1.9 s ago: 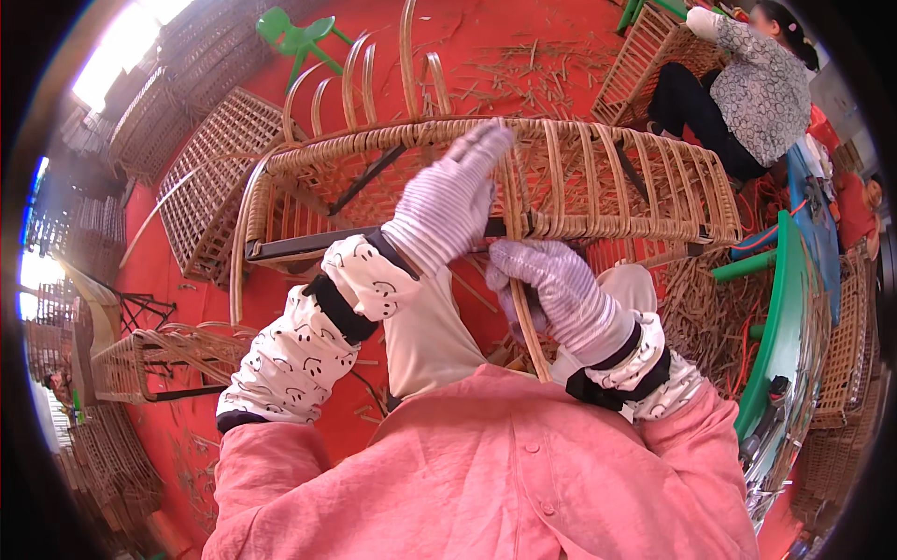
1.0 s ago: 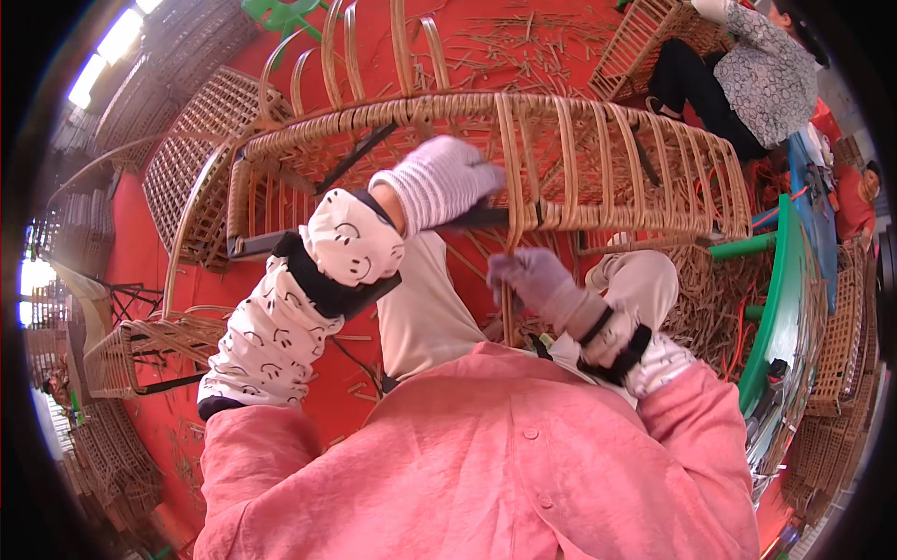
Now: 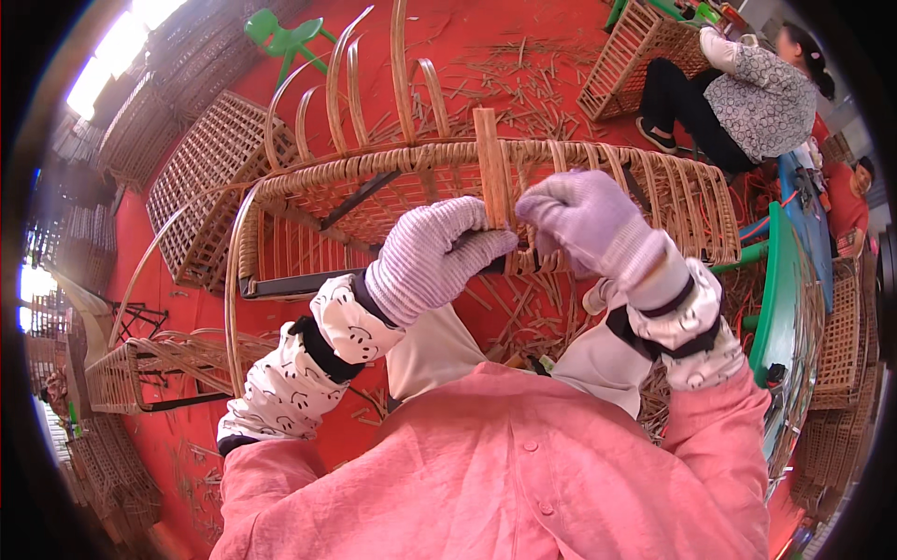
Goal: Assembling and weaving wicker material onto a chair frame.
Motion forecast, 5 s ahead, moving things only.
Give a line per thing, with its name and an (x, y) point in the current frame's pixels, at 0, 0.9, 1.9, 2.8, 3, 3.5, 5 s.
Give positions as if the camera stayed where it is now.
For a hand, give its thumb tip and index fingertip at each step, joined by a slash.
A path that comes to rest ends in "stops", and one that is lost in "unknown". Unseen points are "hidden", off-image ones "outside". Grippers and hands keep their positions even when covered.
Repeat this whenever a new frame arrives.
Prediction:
wicker chair frame: (484, 203) (474, 203) (484, 195) (573, 188) (567, 187) (523, 197) (494, 206)
double wicker strip: (492, 175) (474, 160) (514, 255) (457, 186) (483, 250) (514, 250) (510, 260)
left hand: (502, 244)/(494, 237) (489, 187)/(500, 184) (498, 311)/(501, 295) (473, 208)/(470, 221) (483, 290)/(477, 283) (489, 315)/(496, 308) (499, 258)/(499, 240)
right hand: (520, 203)/(525, 226) (518, 261)/(538, 205) (511, 263)/(526, 235) (492, 260)/(505, 237) (492, 266)/(485, 229) (551, 257)/(523, 222) (501, 272)/(524, 244)

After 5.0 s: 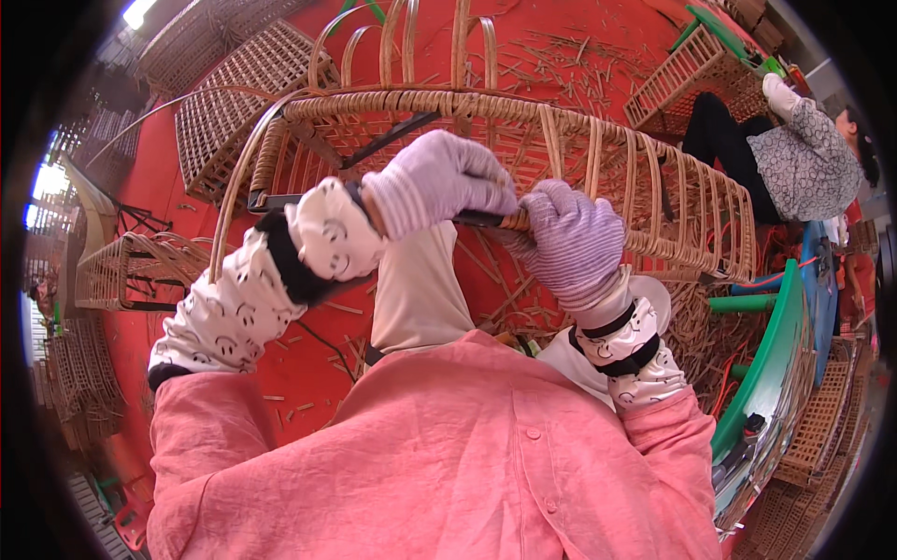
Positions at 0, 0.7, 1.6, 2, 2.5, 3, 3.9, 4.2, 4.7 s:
wicker chair frame: (512, 161) (512, 166) (550, 173) (598, 190) (651, 218) (670, 229) (599, 196) (566, 174) (552, 173)
pneumatic staple gun: (746, 438) (746, 438) (746, 438) (746, 438) (746, 438) (746, 438) (802, 426) (780, 334) (708, 287)
double wicker strip: (516, 218) (516, 216) (508, 206) (569, 215) (595, 248) (584, 238) (616, 255) stops
left hand: (505, 211)/(509, 196) (495, 235)/(497, 200) (486, 218)/(489, 191) (540, 226)/(546, 196) (566, 255)/(570, 226) (553, 239)/(562, 209) (587, 265)/(588, 238) (593, 267)/(586, 245) (597, 269)/(587, 257)
right hand: (504, 230)/(533, 206) (513, 242)/(536, 199) (676, 234)/(666, 208) (710, 273)/(705, 243) (750, 347)/(779, 334) (758, 473)/(756, 476) (787, 450)/(792, 433) (732, 427)/(763, 374) (707, 398)/(716, 367)

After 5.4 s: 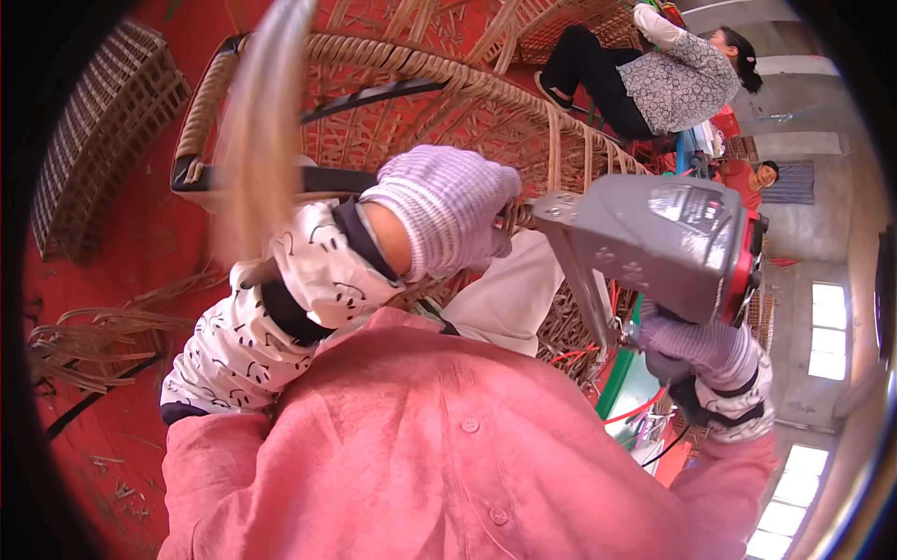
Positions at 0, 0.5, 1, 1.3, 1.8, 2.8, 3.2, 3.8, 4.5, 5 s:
wicker chair frame: (455, 126) (529, 165) (535, 163) (537, 165) (519, 163) (504, 157) (476, 127) (457, 118) (511, 161) (523, 148)
pneumatic staple gun: (652, 252) (669, 344) stops
pink-handled shears: (641, 420) (641, 420) (641, 420) (641, 420) (641, 420) (691, 307) (593, 229) (558, 220) (673, 365) (650, 413)
double wicker strip: (472, 20) (472, 20) (472, 20) (472, 20) (472, 20) (472, 20) (472, 20) (472, 20) (476, 24) (487, 87)
left hand: (501, 245)/(493, 199) (505, 222)/(460, 204) (450, 135)/(410, 161) (460, 123)/(419, 151) (448, 164)/(424, 192) (487, 176)/(459, 199) (525, 177)/(482, 196) (536, 182)/(484, 206) (448, 72)/(451, 69) (467, 123)/(474, 102)
right hand: (651, 330)/(645, 286) (655, 348)/(663, 340) (672, 418)/(660, 414) (622, 434)/(631, 449) (622, 417)/(616, 423) (675, 320)/(692, 302) (587, 260)/(609, 208) (552, 246)/(571, 201) (658, 359)/(671, 369) (664, 317)/(660, 316)

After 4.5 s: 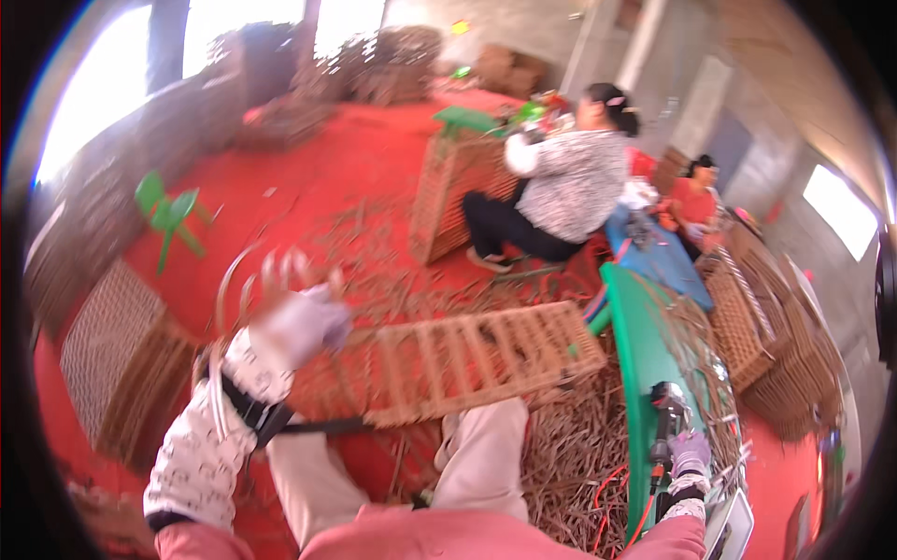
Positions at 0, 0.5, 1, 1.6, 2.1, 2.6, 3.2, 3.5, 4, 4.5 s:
wicker chair frame: (406, 375) (411, 361) (405, 360) (401, 360) (401, 354) (400, 357) (401, 359) (408, 356) (405, 355) (401, 361)
pink-handled shears: (687, 431) (691, 485) stops
double wicker strip: (334, 291) (357, 338) (369, 405) (362, 397) (372, 381) (370, 387) (361, 384) (357, 381) stops
left hand: (334, 334)/(334, 332) (352, 370)/(355, 351) (349, 390)/(362, 370) (356, 430)/(350, 390) (368, 411)/(361, 377) (373, 414)/(362, 370) (366, 424)/(357, 381) (365, 430)/(359, 389) (382, 424)/(363, 392) (377, 427)/(357, 405)
right hand: (673, 436)/(695, 432) (638, 406)/(640, 405) (373, 407)/(380, 445) (368, 449)/(368, 465) (379, 435)/(377, 455) (371, 448)/(372, 462) (361, 447)/(359, 453) (361, 435)/(355, 434) (359, 435)/(355, 431) (357, 436)/(353, 427)

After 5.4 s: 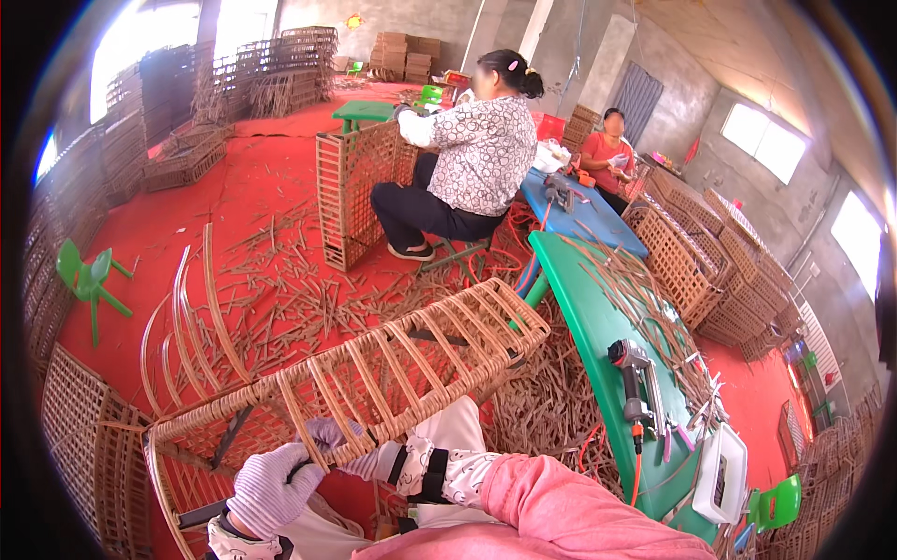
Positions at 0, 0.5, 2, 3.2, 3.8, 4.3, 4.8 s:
wicker chair frame: (343, 399) (339, 400) (330, 407) (304, 442) (307, 457) (310, 440) (335, 407)
double wicker strip: (307, 437) (307, 437) (304, 441) (313, 423) (290, 422) (300, 428) (297, 457)
left hand: (319, 472)/(313, 461) (306, 456)/(305, 459) (301, 442)/(292, 451) (327, 452)/(326, 444) (292, 424)/(300, 425) (310, 456)/(322, 449) (329, 531)/(335, 530)
right hand: (318, 460)/(319, 459) (419, 459)/(415, 465) (357, 505)/(350, 497) (303, 401)/(325, 410) (324, 447)/(345, 453) (351, 476)/(321, 441) (322, 489)/(311, 470)

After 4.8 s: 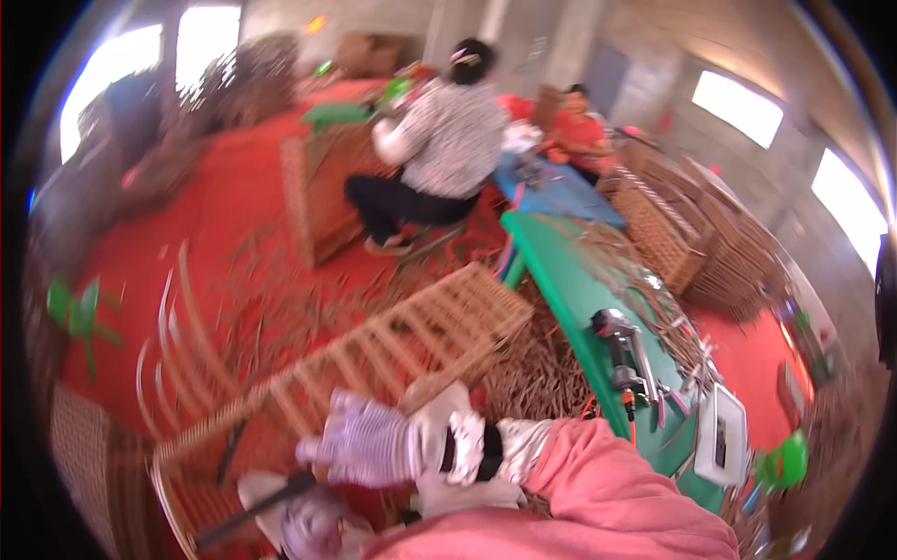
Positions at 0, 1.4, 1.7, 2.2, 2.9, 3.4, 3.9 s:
wicker chair frame: (336, 392) (347, 369) (353, 377) (342, 385) (304, 419) (294, 424) (290, 419)
double wicker strip: (303, 445) (310, 409) (306, 417) (311, 419) (339, 447) stops
left hand: (339, 517)/(344, 515) (283, 460)/(282, 463) (296, 472)/(299, 462) (285, 461)/(299, 422) (337, 478)/(328, 466) (343, 498)/(349, 493) (300, 475)/(298, 462)
right hand: (329, 475)/(317, 456) (329, 451)/(335, 439) (329, 458)/(336, 445) (337, 455)/(346, 449) (347, 468)/(329, 436) (333, 470)/(341, 437) (329, 473)/(341, 440)

